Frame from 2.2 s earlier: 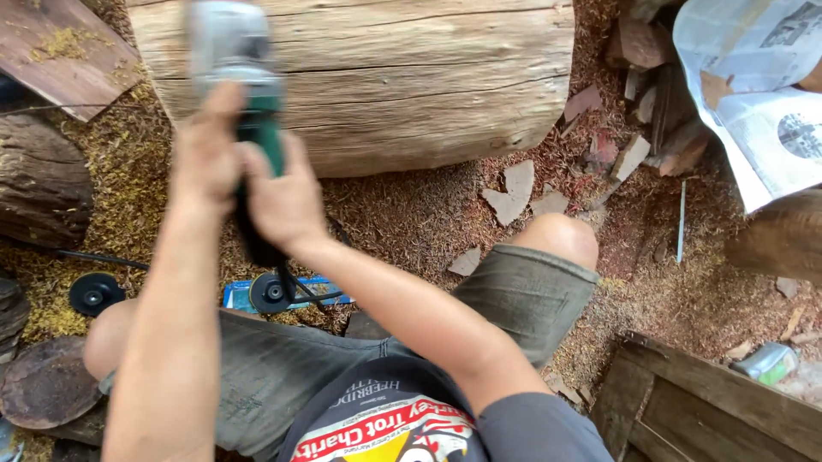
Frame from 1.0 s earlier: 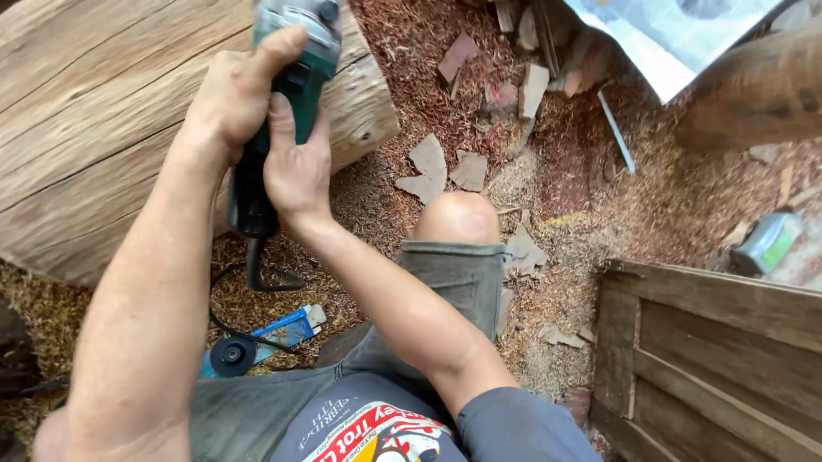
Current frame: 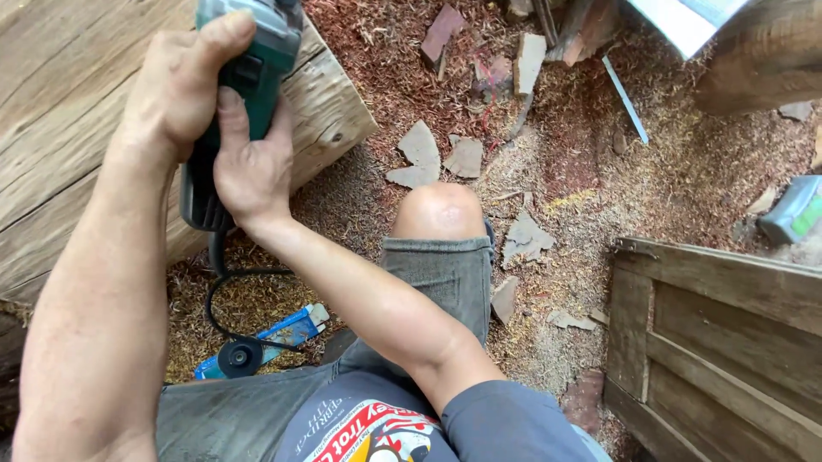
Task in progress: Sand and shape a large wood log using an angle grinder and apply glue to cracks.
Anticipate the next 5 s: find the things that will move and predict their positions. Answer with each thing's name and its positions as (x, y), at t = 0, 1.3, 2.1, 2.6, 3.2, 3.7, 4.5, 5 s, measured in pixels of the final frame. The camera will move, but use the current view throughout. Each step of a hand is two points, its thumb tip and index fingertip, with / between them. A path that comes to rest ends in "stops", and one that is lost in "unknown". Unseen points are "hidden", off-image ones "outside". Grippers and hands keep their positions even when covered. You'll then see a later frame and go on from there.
green angle grinder with red brush head: (239, 92) (233, 128) (244, 132) (246, 126) (113, 138) (217, 83) (125, 108) (104, 125)
left hand: (241, 25)/(250, 69) (236, 86)/(234, 111) (241, 98)/(243, 110) (250, 92)/(252, 106) (58, 110)/(100, 90) (215, 41)/(241, 84) (71, 63)/(151, 107) (32, 75)/(119, 103)
right hand: (229, 100)/(251, 78) (217, 146)/(244, 121) (231, 153)/(246, 127) (231, 148)/(255, 125) (104, 167)/(151, 133) (223, 98)/(216, 91) (112, 121)/(138, 116) (82, 145)/(126, 127)

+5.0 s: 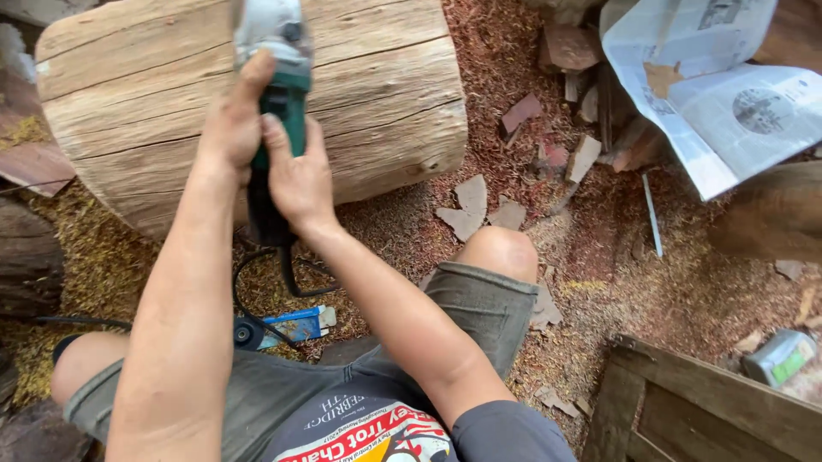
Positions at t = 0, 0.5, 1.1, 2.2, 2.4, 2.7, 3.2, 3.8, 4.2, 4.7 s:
green angle grinder with red brush head: (279, 109) (391, 89) (315, 140) (175, 314) (181, 291) (164, 306) (163, 293) (149, 278) (160, 281) (128, 236)
left hand: (262, 59)/(286, 94) (410, 44)/(395, 89) (316, 152)/(323, 111) (147, 346)/(192, 296) (158, 319)/(206, 274) (142, 333)/(180, 281) (144, 326)/(190, 269) (114, 316)/(162, 262) (128, 319)/(182, 266) (90, 258)/(161, 231)
right hand: (269, 120)/(286, 115) (390, 95)/(389, 90) (311, 163)/(320, 156) (197, 338)/(193, 295) (197, 322)/(195, 274) (177, 331)/(166, 280) (170, 332)/(175, 267) (172, 308)/(178, 248) (171, 319)/(193, 255) (141, 269)/(163, 220)

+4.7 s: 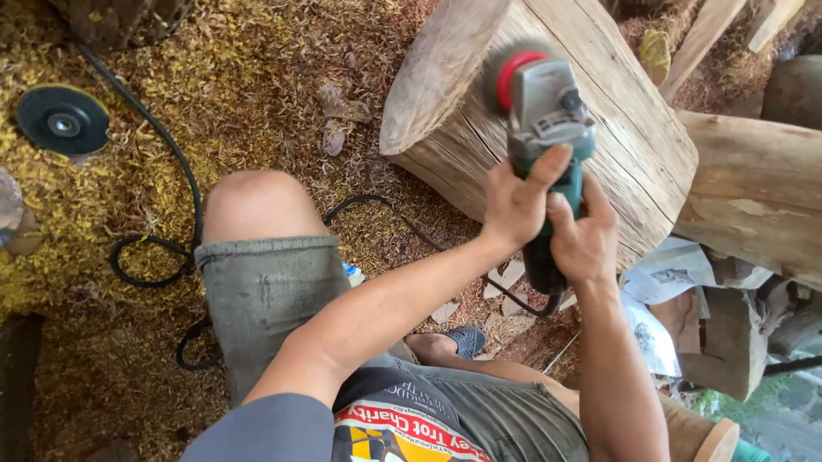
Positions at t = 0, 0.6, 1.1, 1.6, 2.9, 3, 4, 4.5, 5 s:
green angle grinder with red brush head: (550, 157) (443, 206) (444, 206) (451, 206) (221, 103) (226, 104) (331, 51) (277, 123) (283, 144)
left hand: (556, 161)/(558, 178) (433, 218)/(440, 187) (439, 230)/(445, 201) (447, 225)/(450, 204) (139, 125)/(227, 103) (155, 117)/(230, 94) (332, 51)/(330, 37) (276, 118)/(272, 97) (275, 131)/(282, 95)
right hand: (544, 196)/(562, 170) (443, 240)/(471, 190) (453, 240)/(465, 200) (439, 246)/(469, 198) (423, 99)/(488, 42) (428, 95)/(491, 38) unknown

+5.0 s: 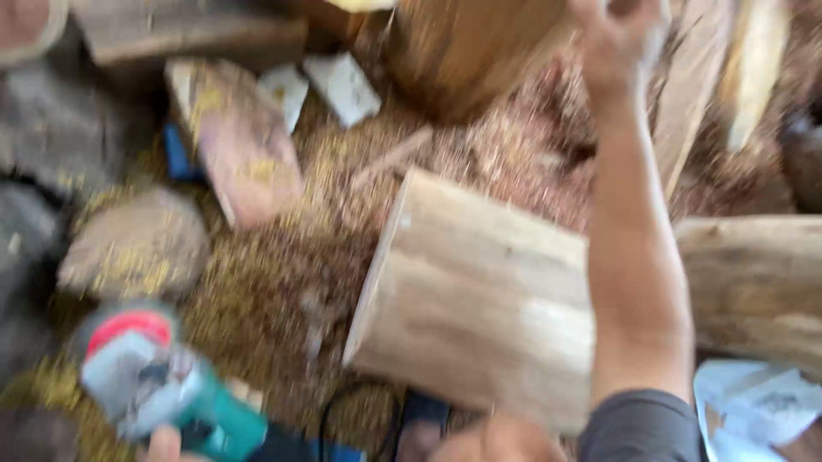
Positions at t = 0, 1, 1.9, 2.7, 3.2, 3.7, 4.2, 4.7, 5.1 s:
green angle grinder with red brush head: (193, 411) outside (99, 456) outside (117, 451) (125, 440) (127, 444) (125, 444) (124, 432)
small white glue bottle: hidden (417, 283) (423, 282) (420, 266) (418, 300) (420, 301) (416, 307) (414, 313) (406, 322)
left hand: (174, 414)/(204, 355) outside/(77, 445) (66, 454)/(104, 430) (82, 451)/(108, 431) (92, 451)/(121, 422) (105, 439)/(130, 411) (107, 432)/(129, 413) (102, 444)/(130, 422) (117, 438)/(138, 406)

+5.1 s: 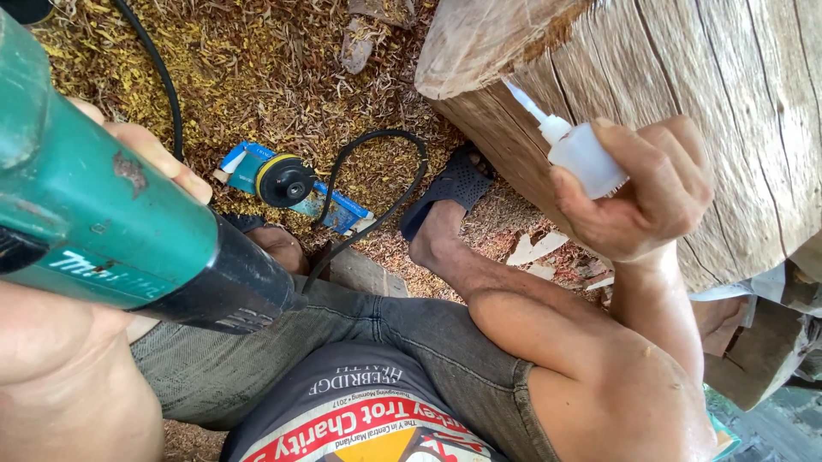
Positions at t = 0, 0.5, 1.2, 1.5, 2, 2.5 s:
green angle grinder with red brush head: (96, 216) (106, 212) (107, 209) (93, 217) (75, 214) (55, 216)
small white glue bottle: (586, 158) (571, 159) (566, 160) (611, 149) (639, 122) (661, 57)
left hand: (82, 233)/(115, 161) (93, 244)/(111, 166) (44, 239)/(111, 164) (93, 248)/(97, 159) (32, 207)/(104, 181) outside/(92, 175)
right hand: (563, 161)/(601, 131) (544, 166)/(584, 133) (537, 167)/(578, 134) (575, 157)/(624, 124) (597, 122)/(655, 94) (628, 68)/(676, 36)

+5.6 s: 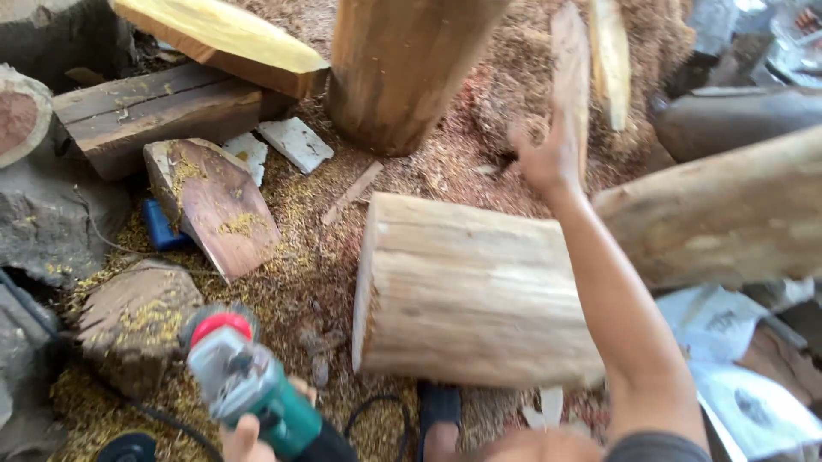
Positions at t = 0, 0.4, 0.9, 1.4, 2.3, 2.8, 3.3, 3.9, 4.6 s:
green angle grinder with red brush head: (257, 395) (298, 422) (279, 454) outside (444, 384) (516, 402) (363, 355) (440, 354) (361, 342)
left hand: outside/(280, 403) (279, 438)/(303, 392) outside/(280, 435) outside/(317, 430) (442, 372)/(445, 376) (512, 389)/(516, 400) (338, 349)/(374, 342) (436, 344)/(444, 350) (342, 332)/(375, 338)
right hand: (510, 132)/(552, 92) (606, 325)/(619, 302) outside/(566, 448) (563, 419)/(545, 401) (462, 432)/(455, 408) (535, 438)/(524, 423) (395, 384)/(403, 357) (462, 397)/(460, 373) (383, 380)/(396, 352)

